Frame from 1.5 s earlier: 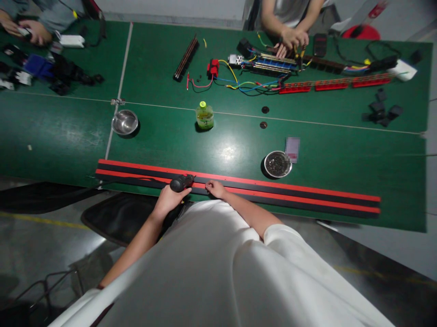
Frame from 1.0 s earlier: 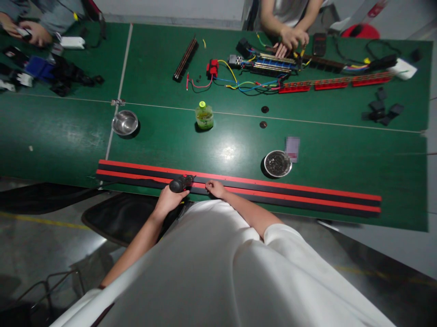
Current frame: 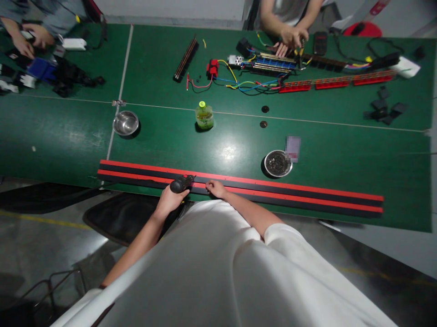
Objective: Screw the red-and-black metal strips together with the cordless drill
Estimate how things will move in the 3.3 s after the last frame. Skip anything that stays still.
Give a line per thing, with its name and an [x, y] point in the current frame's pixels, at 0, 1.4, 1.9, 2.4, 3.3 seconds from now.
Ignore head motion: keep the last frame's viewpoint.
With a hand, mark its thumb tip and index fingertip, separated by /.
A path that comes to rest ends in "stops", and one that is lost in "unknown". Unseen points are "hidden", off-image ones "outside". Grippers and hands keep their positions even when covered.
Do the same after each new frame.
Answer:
black cordless drill: [180, 184] [180, 185] [184, 186] [187, 188] [189, 187]
left hand: [188, 191]/[186, 191] [188, 193]/[186, 189] [191, 194]/[188, 185] [195, 193]/[190, 187] [200, 191]/[194, 196]

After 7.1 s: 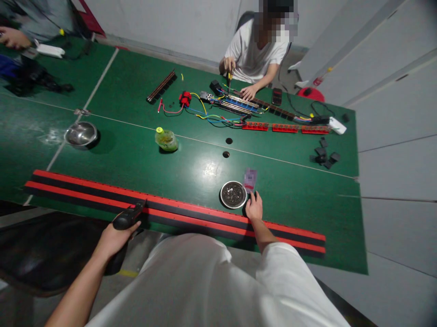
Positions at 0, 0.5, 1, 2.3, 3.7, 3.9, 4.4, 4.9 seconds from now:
black cordless drill: [128, 217] [128, 217] [123, 218] [71, 223] [67, 213] [69, 204] [65, 207] [65, 204]
left hand: [141, 222]/[134, 226] [141, 224]/[134, 225] [134, 225]/[129, 223] [84, 231]/[85, 232] [78, 223]/[73, 224] [77, 217]/[69, 218] [77, 215]/[68, 219] [76, 217]/[76, 213]
right hand: [250, 200]/[251, 192] [253, 190]/[256, 182] [249, 197]/[253, 188] [159, 221]/[163, 205] unknown

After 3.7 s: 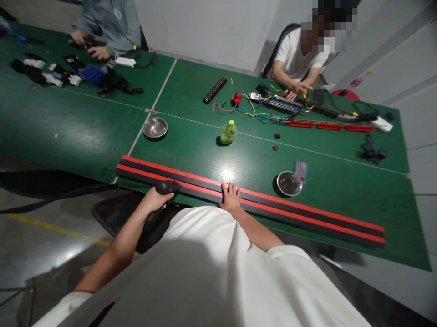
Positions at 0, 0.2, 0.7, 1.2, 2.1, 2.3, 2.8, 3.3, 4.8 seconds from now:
left hand: [175, 196]/[170, 197] [174, 191]/[169, 191] [175, 189]/[169, 192] [176, 190]/[171, 188] [176, 193]/[169, 190] [176, 191]/[169, 190] [175, 192]/[171, 191] [177, 190]/[171, 189] [177, 189]/[172, 187]

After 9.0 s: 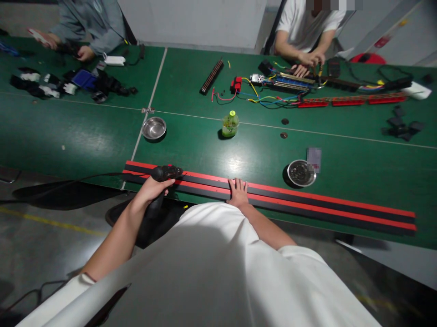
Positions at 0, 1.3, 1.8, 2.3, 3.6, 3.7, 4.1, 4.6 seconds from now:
black cordless drill: [166, 174] [177, 174] [176, 173] [176, 172] hidden hidden [177, 172] [173, 176]

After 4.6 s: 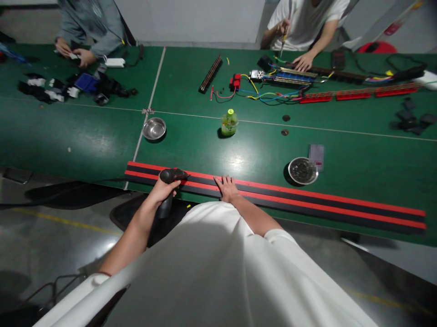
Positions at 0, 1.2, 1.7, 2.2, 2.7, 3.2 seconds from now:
black cordless drill: [172, 176] [182, 189] [202, 187] [205, 186] [203, 185] [209, 182]
long red-and-black metal strip assembly: [254, 193] [313, 205] [306, 206] [304, 203] [308, 204] [308, 204]
left hand: [183, 182]/[179, 178] [192, 194]/[189, 194] [209, 195]/[207, 195] [209, 195]/[208, 195] [207, 194]/[206, 195] [212, 192]/[213, 188]
right hand: [221, 198]/[215, 177] [271, 209]/[263, 186] [274, 210]/[271, 187] [237, 203]/[234, 181] [234, 203]/[230, 182] [232, 203]/[230, 182]

